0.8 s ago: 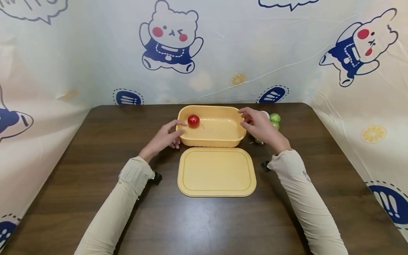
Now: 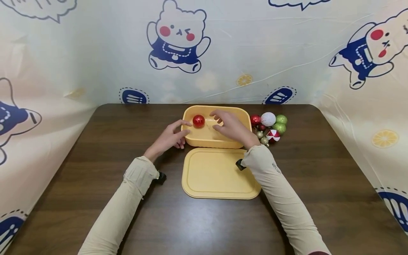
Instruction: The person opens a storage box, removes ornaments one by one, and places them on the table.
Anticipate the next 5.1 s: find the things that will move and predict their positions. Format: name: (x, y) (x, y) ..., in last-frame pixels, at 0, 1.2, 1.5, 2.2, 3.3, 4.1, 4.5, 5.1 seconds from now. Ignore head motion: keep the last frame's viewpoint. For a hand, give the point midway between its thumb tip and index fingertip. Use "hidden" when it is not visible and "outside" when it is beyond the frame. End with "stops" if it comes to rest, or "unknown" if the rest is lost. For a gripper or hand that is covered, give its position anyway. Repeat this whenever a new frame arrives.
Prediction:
shiny red ball ornament: (199, 121) (197, 131) (197, 131) (194, 132) (199, 132) (205, 123) (215, 123) (231, 124)
right hand: (206, 121) (191, 132) (193, 131) (189, 132) (192, 130) (198, 122) (208, 123) (224, 123)

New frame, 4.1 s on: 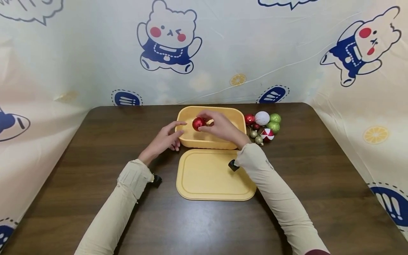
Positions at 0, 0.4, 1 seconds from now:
shiny red ball ornament: (199, 124) (209, 123) (225, 124)
right hand: (191, 123) (201, 123) (218, 123)

